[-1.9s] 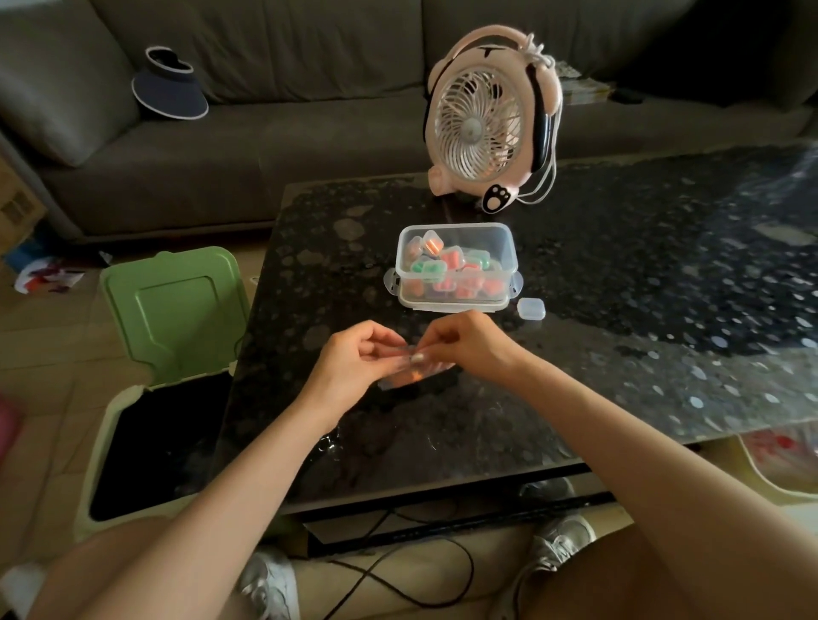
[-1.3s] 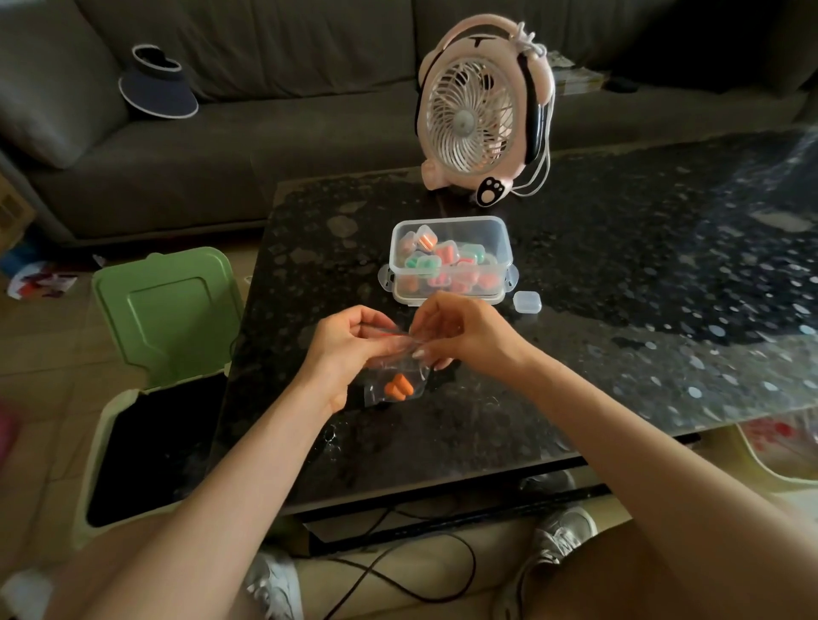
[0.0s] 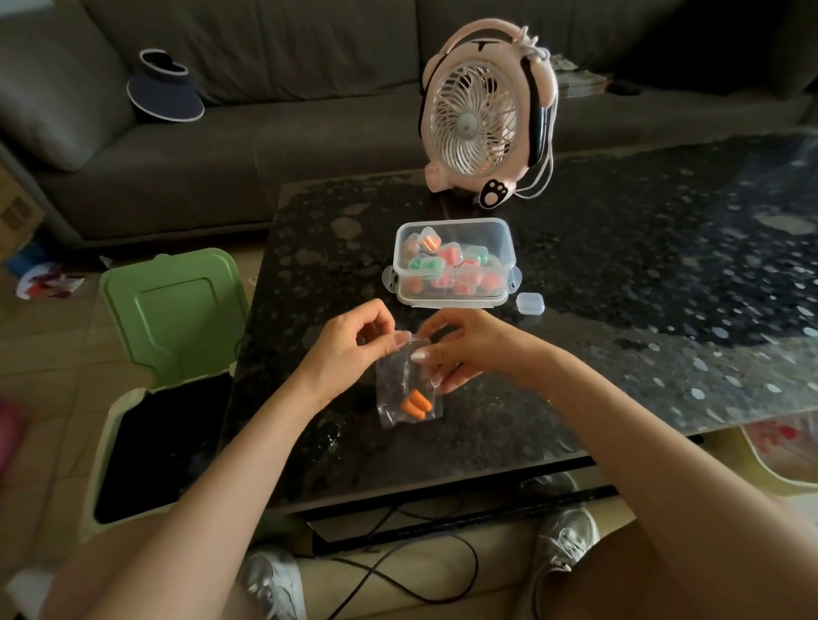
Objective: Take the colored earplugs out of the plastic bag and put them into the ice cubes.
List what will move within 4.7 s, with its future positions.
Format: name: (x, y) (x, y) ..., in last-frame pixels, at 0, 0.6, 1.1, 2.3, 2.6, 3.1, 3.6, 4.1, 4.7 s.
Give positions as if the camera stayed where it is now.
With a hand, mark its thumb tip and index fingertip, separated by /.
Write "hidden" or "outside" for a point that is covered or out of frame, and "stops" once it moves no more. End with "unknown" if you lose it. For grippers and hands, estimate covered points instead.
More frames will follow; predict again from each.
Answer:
small clear zip bag: (408, 384) (404, 376) (404, 362) (401, 351) (400, 348) (403, 352) (424, 338) (468, 355) (461, 372)
pair of orange earplugs: (415, 405) (422, 385) (419, 366) (400, 359) (402, 355) (396, 376) (413, 371) (407, 367) (409, 363)
left hand: (409, 334)/(392, 344) (385, 335)/(374, 351) (380, 336)/(386, 348) (379, 350)/(379, 364) (378, 351)/(381, 365) (394, 352)/(393, 368) (389, 345)/(389, 356) (413, 366)/(394, 358) (420, 371)/(406, 358)
right hand: (414, 361)/(419, 345) (437, 407)/(432, 383) (446, 389)/(429, 358) (437, 337)/(428, 318) (434, 328)/(427, 322) (432, 322)/(429, 321) (467, 300)/(458, 295) (508, 327)/(500, 321) (516, 321)/(518, 285)

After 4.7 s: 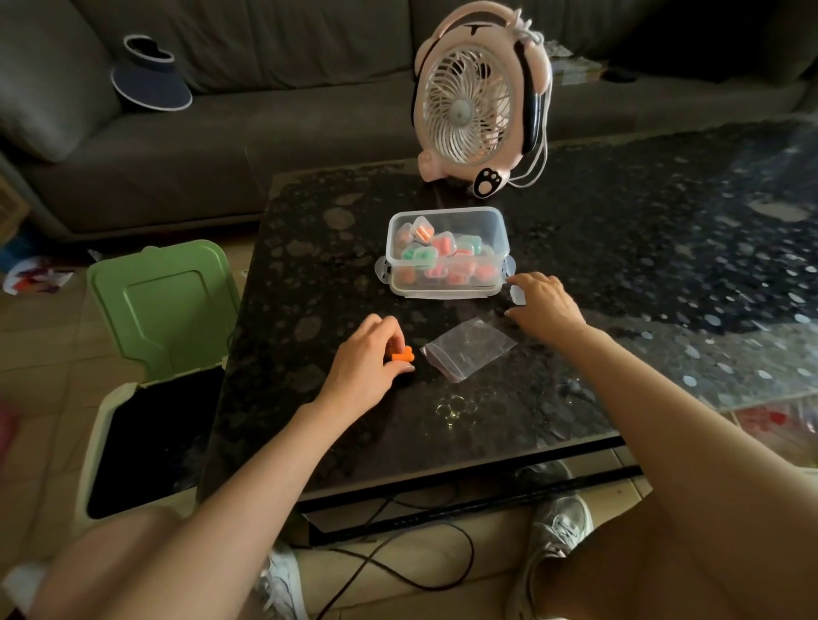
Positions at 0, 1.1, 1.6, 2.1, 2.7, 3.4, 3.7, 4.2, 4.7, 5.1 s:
pair of orange earplugs: (403, 354) (389, 343) (382, 335) (374, 327) hidden hidden (361, 312) (383, 318) (386, 317) (392, 317)
small clear cube case: (518, 294) (404, 318) (400, 317) (390, 324) (393, 331) (397, 318) stops
left hand: (413, 361)/(399, 349) (394, 327)/(399, 327) (386, 332)/(395, 326) (405, 346)/(393, 313) (414, 347)/(399, 329) (401, 331)/(388, 307) (368, 314)/(368, 292) (386, 326)/(394, 305) (390, 317)/(381, 307) (393, 326)/(389, 311)
right hand: (510, 311)/(511, 275) (399, 337)/(399, 309) (397, 344)/(391, 307) (394, 336)/(391, 308) (389, 331)/(391, 323) (401, 303)/(393, 301) (407, 307)/(406, 305) (401, 308)/(397, 314) (404, 298)/(398, 304) (401, 300)/(396, 308)

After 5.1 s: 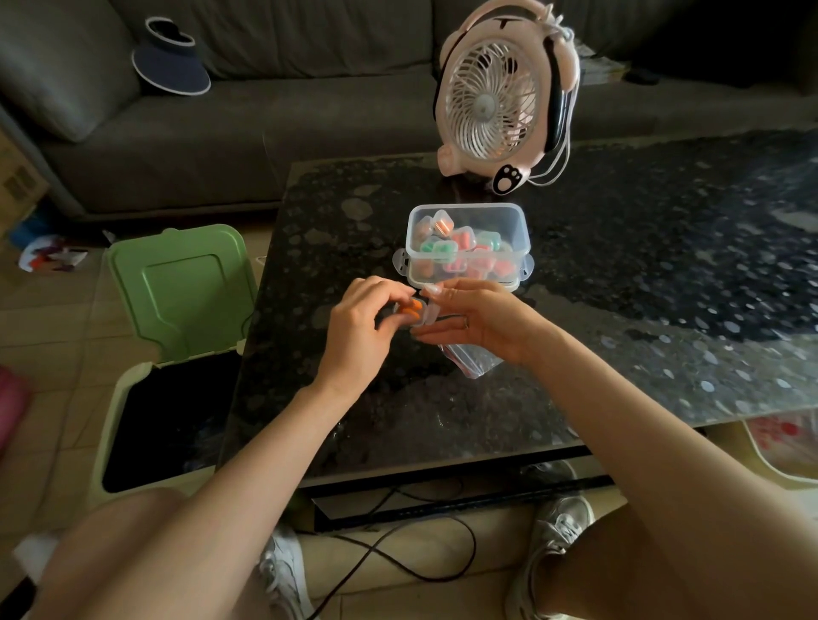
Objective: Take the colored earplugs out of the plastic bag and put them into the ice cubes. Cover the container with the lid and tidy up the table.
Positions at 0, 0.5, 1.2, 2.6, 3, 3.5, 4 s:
small clear zip bag: (473, 358) (473, 358) (473, 358) (284, 272) (202, 377) hidden hidden
pair of orange earplugs: (413, 308) (424, 309) hidden (502, 233) stops
small clear cube case: (423, 311) (427, 306) (430, 292) (502, 228) stops
left hand: (414, 317)/(410, 302) (421, 323)/(409, 291) (428, 300)/(415, 283) (252, 292)/(246, 290) (172, 397)/(176, 403) (263, 312)/(265, 305) (418, 235)/(414, 254)
right hand: (423, 292)/(417, 300) (423, 296)/(421, 296) (430, 297)/(432, 294) (413, 291)/(407, 291) (389, 301)/(383, 302) (433, 274)/(426, 267) (513, 238)/(525, 243)

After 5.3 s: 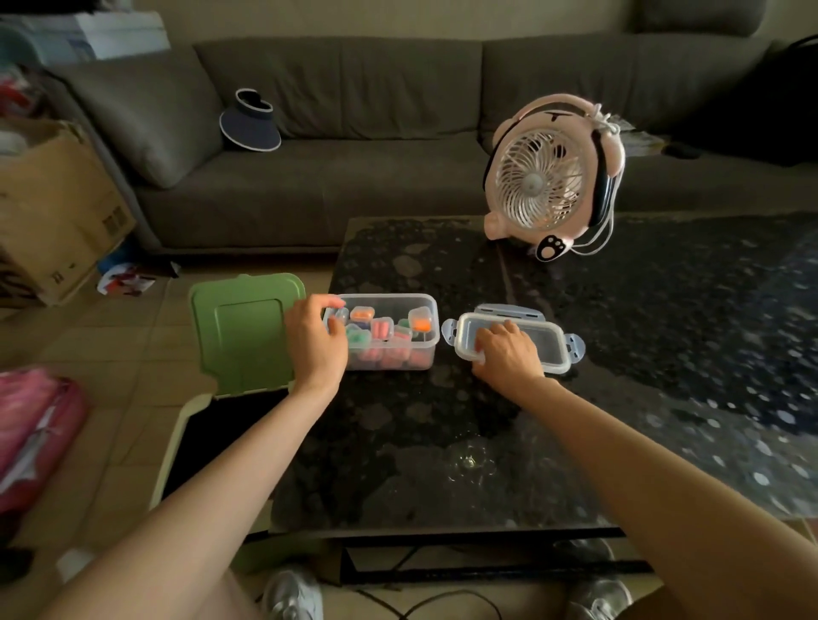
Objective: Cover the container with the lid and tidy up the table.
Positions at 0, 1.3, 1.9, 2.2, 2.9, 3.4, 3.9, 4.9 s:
clear lid with latches: (513, 341) (377, 310) (318, 289) (292, 296) (331, 293) (379, 310) stops
left hand: (330, 316)/(334, 303) (328, 315)/(322, 322) (267, 299)/(254, 301) (243, 310)/(232, 314) (282, 305)/(275, 307) (329, 312)/(319, 318) (326, 314)/(309, 309) (394, 357)/(342, 304)
right hand: (476, 357)/(480, 336) (428, 322)/(448, 317) (422, 312)/(423, 295) (415, 331)/(426, 301) (426, 291)/(418, 282) (434, 310)/(442, 323) (428, 312)/(445, 314) (442, 307)/(440, 305)

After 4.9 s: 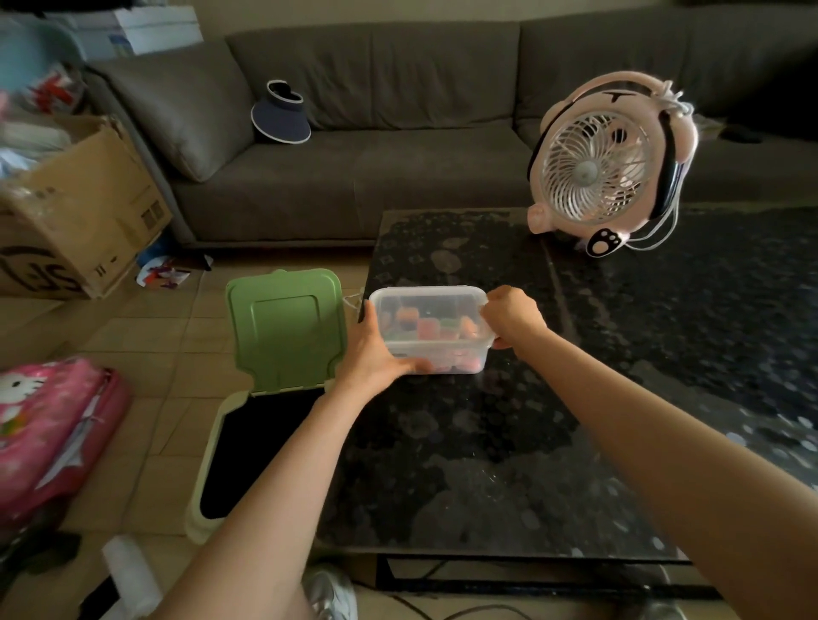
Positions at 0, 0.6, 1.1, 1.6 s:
clear plastic container: (431, 340) (437, 336) (457, 335) (490, 322)
clear lid with latches: (431, 314) (437, 313) (455, 311) (490, 298)
left hand: (442, 362)/(384, 303) (427, 356)/(375, 301) (446, 351)/(395, 300) (463, 329)/(424, 287)
right hand: (490, 307)/(486, 304) (454, 299)/(453, 283) (475, 289)/(473, 279) (518, 268)/(529, 252)

